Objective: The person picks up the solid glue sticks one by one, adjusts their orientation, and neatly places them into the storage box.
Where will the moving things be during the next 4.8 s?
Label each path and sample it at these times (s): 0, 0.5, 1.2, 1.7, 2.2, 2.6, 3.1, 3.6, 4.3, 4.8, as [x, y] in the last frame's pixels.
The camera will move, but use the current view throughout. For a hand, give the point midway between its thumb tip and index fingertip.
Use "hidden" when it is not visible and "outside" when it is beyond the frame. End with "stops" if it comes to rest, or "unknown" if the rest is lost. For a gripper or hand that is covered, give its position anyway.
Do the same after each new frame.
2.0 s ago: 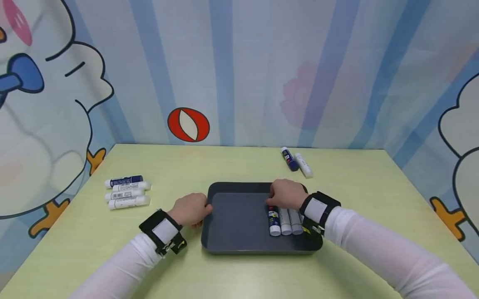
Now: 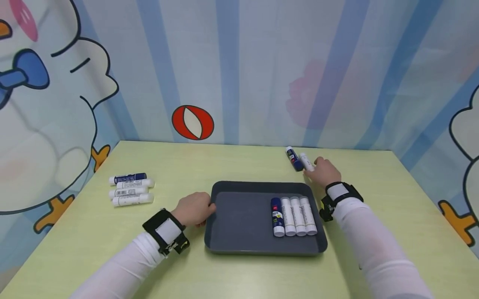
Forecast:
white glue stick: [308, 164] [308, 163] [305, 156] [287, 176] [268, 196] [263, 201] [258, 192] [259, 191] [264, 194] [265, 208]
left hand: [213, 208] [212, 208] [213, 207] [221, 190] [247, 188] [249, 200] [247, 198] [250, 198] [225, 192] [215, 203]
right hand: [304, 167] [306, 169] [304, 162] [291, 179] [273, 195] [269, 199] [271, 176] [267, 177] [265, 176] [259, 189]

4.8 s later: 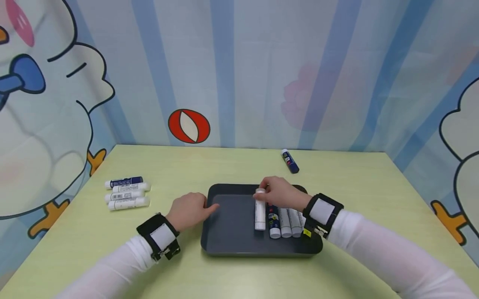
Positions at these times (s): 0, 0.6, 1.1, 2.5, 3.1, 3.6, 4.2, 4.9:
white glue stick: [260, 209] [263, 216] stops
dark blue glue stick: [290, 161] [290, 161] [290, 161] [290, 161] [290, 161] [289, 160] [289, 160] [285, 151]
right hand: [255, 191] [255, 198] [256, 200] [281, 154] [291, 151] [288, 159] [291, 164] [288, 153]

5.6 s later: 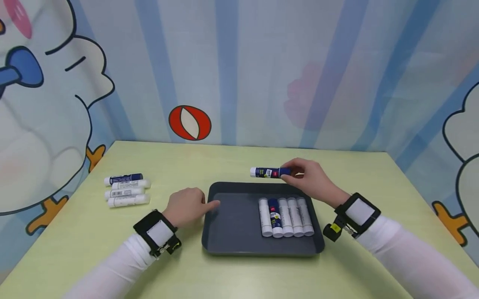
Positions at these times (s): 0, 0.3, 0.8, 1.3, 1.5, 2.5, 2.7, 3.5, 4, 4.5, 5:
dark blue glue stick: [271, 173] [259, 187] [250, 190] [249, 186] [248, 187] [250, 203] [250, 208] [256, 217] stops
left hand: [212, 203] [227, 185] [235, 194] [237, 196] [239, 198] [210, 210] stops
right hand: [278, 172] [268, 183] [260, 185] [257, 171] [254, 171] [244, 185] [244, 189] [250, 197] stops

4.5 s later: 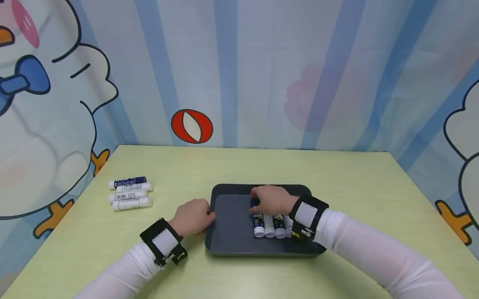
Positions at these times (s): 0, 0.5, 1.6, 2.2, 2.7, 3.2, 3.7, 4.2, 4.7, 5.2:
white glue stick: [133, 203] [133, 203] [133, 203] [133, 203] [133, 203] [133, 203] [133, 203] [134, 204] [136, 206] [142, 220]
right hand: [249, 201] [249, 200] [292, 183] [305, 202] stops

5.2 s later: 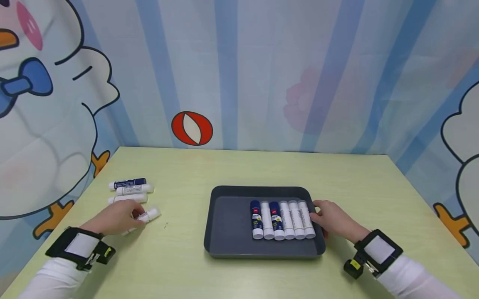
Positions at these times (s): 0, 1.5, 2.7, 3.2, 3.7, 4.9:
white glue stick: [142, 220] [144, 220] [186, 203] [232, 210] [238, 218] [246, 220]
white glue stick: [128, 199] [125, 207] stops
left hand: [153, 215] [155, 214] [192, 196] [232, 203] [239, 212] [247, 216]

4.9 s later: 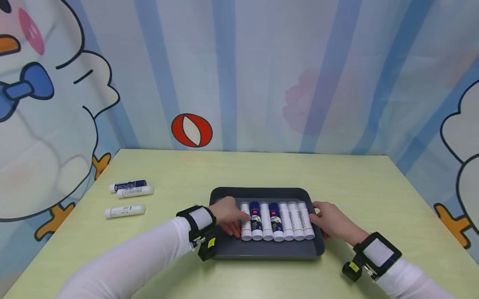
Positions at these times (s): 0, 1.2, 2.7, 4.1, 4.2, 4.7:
white glue stick: [245, 221] [244, 221] [236, 220] stops
white glue stick: [125, 211] [125, 211] hidden [127, 212] [128, 211] [133, 204]
left hand: [246, 217] [244, 217] [168, 188] [140, 210] [140, 209] [149, 201]

